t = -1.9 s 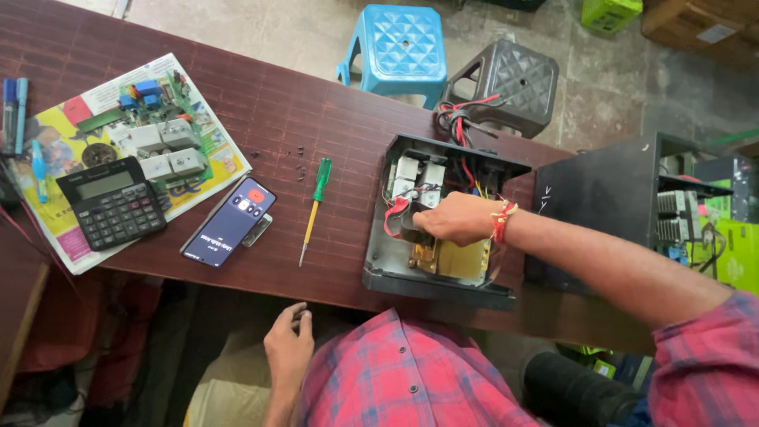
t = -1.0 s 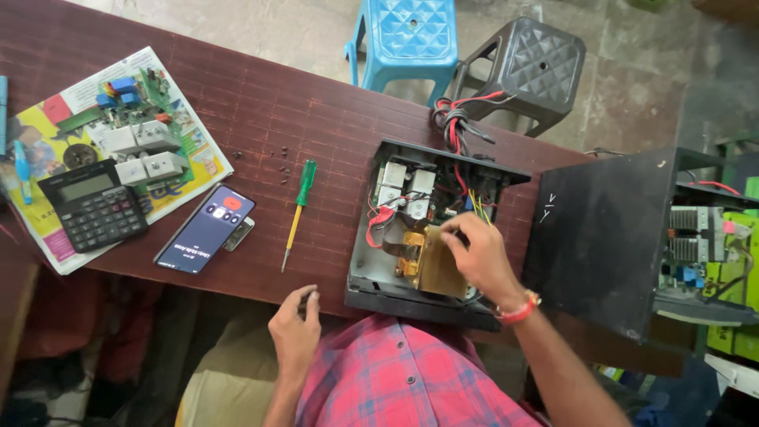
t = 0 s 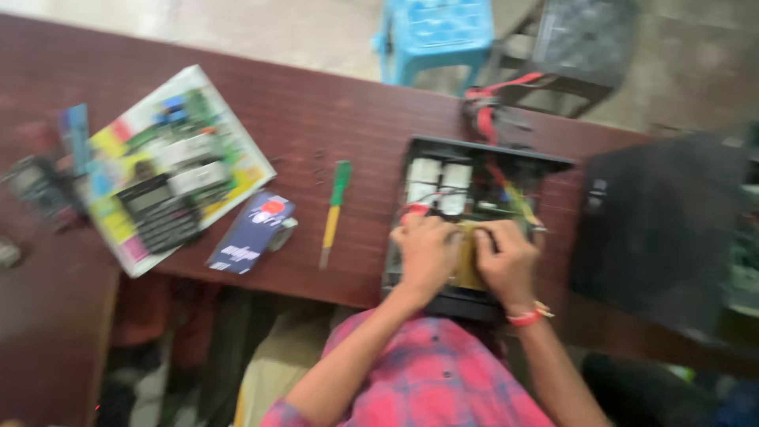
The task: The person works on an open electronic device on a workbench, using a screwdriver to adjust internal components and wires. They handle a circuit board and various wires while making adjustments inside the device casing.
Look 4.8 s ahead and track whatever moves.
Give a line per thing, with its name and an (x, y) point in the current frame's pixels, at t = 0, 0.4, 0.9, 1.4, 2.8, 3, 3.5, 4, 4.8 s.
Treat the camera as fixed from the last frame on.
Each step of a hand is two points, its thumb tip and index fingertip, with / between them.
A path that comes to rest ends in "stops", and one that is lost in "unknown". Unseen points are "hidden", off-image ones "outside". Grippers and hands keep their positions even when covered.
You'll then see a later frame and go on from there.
left hand: (457, 236)/(455, 234) (461, 237)/(460, 237) (461, 237)/(461, 237) (462, 236)/(459, 236) (425, 225)/(429, 215) (412, 211)/(407, 193) (425, 213)/(423, 205) (362, 120)/(355, 111) (369, 94)/(353, 73)
right hand: (480, 230)/(481, 229) (481, 230)/(482, 226) (483, 229)/(484, 226) (484, 230)/(485, 228) (490, 230)/(491, 225) (495, 230)/(496, 225) (463, 208)/(490, 185) (445, 211)/(492, 172) (461, 200)/(485, 178)

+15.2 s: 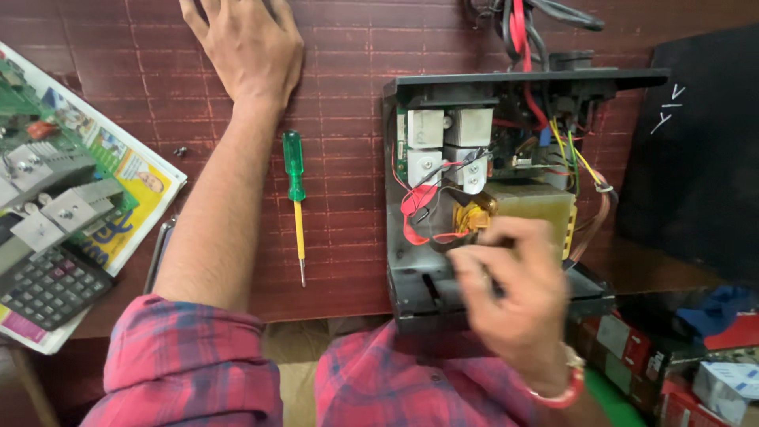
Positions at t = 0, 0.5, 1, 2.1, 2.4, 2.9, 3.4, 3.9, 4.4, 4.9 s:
thin red and black wires with black sleeve: (441, 166) (441, 166) (441, 166) (441, 166) (441, 166) (441, 166) (445, 196) (441, 195) (438, 191) (456, 209)
right hand: (462, 257)/(469, 254) (612, 232)/(579, 225) (536, 187)/(513, 205) (558, 188)/(566, 179) (534, 203)/(543, 198) (459, 208)/(471, 167) (461, 220)/(472, 183) (475, 203)/(455, 181) (464, 191)/(455, 179) (494, 200)/(490, 186)

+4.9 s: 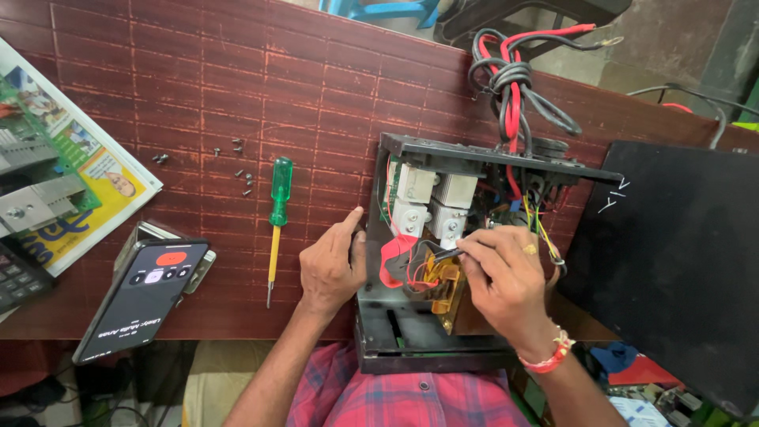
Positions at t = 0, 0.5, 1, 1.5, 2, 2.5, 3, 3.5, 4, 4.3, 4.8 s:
thin red and black wires with black sleeve: (429, 256) (428, 248) (426, 240) (429, 226) (432, 248) (434, 244) (436, 240) (438, 237) (445, 226) (445, 223) (437, 213)
left hand: (359, 233)/(358, 206) (377, 218)/(378, 195) (374, 189)/(377, 179) (357, 177)/(356, 169) (386, 214)/(387, 200) (416, 270)/(400, 245) (411, 263)/(401, 248) (413, 264)/(405, 243) (412, 263)/(397, 255) (411, 257)/(393, 245) (411, 244)/(395, 229)
right hand: (463, 253)/(462, 242) (459, 239)/(464, 227) (473, 230)/(476, 220) (479, 229)/(486, 221) (474, 233)/(482, 228) (473, 232)/(492, 220) (482, 231)/(492, 218) (484, 223)/(494, 217) (486, 219)/(497, 215) (486, 220)/(498, 213) (477, 226)/(492, 218)

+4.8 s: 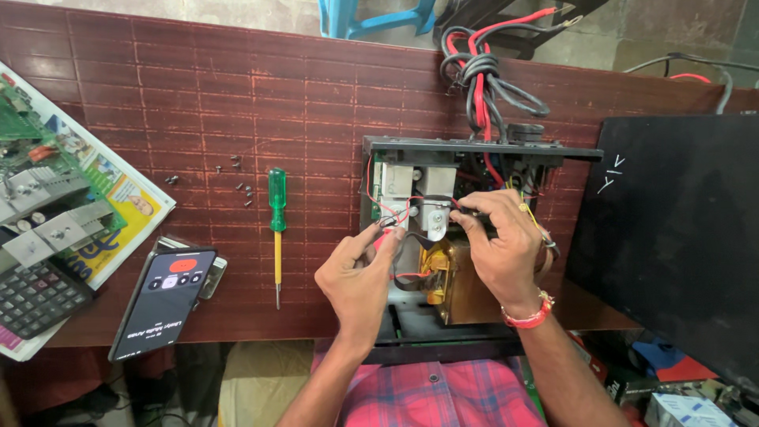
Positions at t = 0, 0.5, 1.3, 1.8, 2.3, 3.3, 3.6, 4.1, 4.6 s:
thin red and black wires with black sleeve: (413, 202) (413, 206) (382, 215) (401, 240) (402, 233) (404, 239) (401, 241) (410, 233) (410, 232)
left hand: (395, 234)/(381, 222) (397, 236)/(382, 221) (379, 242)/(372, 242) (375, 239)/(365, 238) (368, 235)/(359, 231) (369, 233)/(360, 235) (362, 234)/(354, 235) (344, 248)/(339, 245) (309, 267)/(295, 253)
right hand: (456, 212)/(467, 201) (452, 215)/(463, 207) (413, 216)/(410, 195) (441, 237)/(440, 227) (444, 235)/(448, 227) (444, 236)/(443, 228) (439, 241)/(441, 233) (460, 248)/(469, 244) (490, 310)/(498, 305)

